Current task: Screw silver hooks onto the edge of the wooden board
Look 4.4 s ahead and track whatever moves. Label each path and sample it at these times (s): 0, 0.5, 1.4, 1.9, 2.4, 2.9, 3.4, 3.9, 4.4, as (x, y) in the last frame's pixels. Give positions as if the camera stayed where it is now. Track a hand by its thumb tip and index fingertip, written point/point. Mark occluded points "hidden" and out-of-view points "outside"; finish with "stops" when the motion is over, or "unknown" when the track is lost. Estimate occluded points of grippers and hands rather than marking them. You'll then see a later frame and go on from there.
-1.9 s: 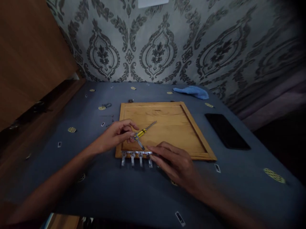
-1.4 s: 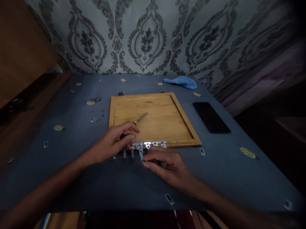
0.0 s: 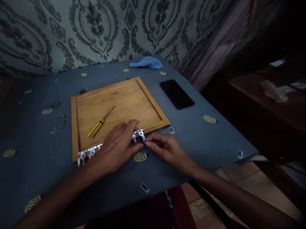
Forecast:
right hand: (145, 142)/(146, 147) (145, 140)/(147, 146) (154, 141)/(142, 134) (154, 143)/(141, 134) (155, 143)/(142, 135) (154, 143)/(142, 136) (154, 143)/(143, 136) (156, 143)/(143, 135) (153, 142)/(143, 138)

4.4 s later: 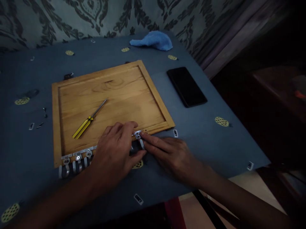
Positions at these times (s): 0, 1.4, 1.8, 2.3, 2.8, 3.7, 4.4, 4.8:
right hand: (152, 149)/(140, 143) (144, 151)/(139, 147) stops

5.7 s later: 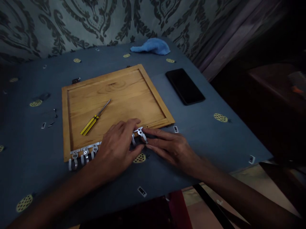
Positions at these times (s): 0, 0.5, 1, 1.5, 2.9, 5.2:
silver hook rail: (108, 144) (108, 143) (108, 143) (108, 143) (108, 144) (119, 138)
left hand: (138, 142)/(141, 124) (139, 142)/(142, 125) (144, 142)/(141, 125) (144, 141)/(140, 125) (138, 142)/(138, 121) (51, 127)/(51, 124)
right hand: (149, 146)/(142, 144) (149, 146)/(143, 145) (149, 145)/(143, 144) (149, 145)/(142, 134) (147, 145)/(141, 140) (151, 142)/(141, 136)

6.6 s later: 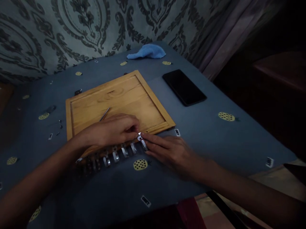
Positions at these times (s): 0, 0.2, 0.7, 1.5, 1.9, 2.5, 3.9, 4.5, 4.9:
silver hook rail: (113, 153) (114, 152) (114, 154) (109, 152) (108, 152) (109, 152) (107, 153) stops
yellow and black screwdriver: (103, 117) (103, 117) (103, 117) (103, 117) (103, 117) (103, 117) (107, 89) (149, 105) (147, 110)
left hand: (137, 135)/(135, 136) (137, 134)/(135, 136) (139, 132)/(137, 133) (143, 150)/(139, 124) (142, 149)/(138, 126) (144, 150)/(136, 125) (144, 151)/(137, 136) stops
right hand: (148, 149)/(142, 145) (149, 149)/(142, 145) (148, 150)/(141, 145) (147, 151)/(140, 144) (148, 152)/(141, 146) (149, 151)/(139, 146) (105, 99)/(100, 94) (129, 116)/(138, 115) (130, 119)/(138, 122)

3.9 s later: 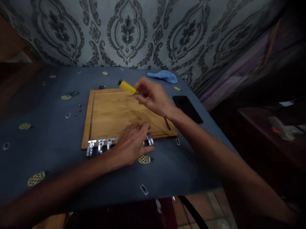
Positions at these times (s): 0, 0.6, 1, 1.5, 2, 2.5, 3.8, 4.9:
yellow and black screwdriver: (134, 91) (169, 111) (165, 114) (163, 114) (162, 115) (165, 115) (166, 119) (162, 121)
right hand: (134, 97)/(132, 92) (161, 112)/(163, 115) (156, 115)/(160, 120) (154, 116)/(158, 120) (150, 118)/(157, 120) (157, 117)/(161, 118) (155, 123)/(159, 121) (158, 124)/(157, 121)

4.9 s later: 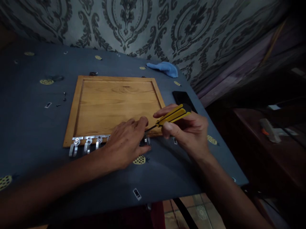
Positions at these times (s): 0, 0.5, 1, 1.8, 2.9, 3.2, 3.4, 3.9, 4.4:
yellow and black screwdriver: (168, 118) (168, 117) (164, 114) (165, 112) (166, 115) (164, 115) (160, 113) (159, 113) (170, 110)
right hand: (162, 122)/(158, 118) (165, 121)/(160, 112) (158, 118)/(155, 108) (158, 114)/(160, 111) (160, 121)/(157, 106) (154, 118)/(160, 113) (156, 118)/(151, 107) (152, 116)/(151, 110) (160, 108)/(169, 111)

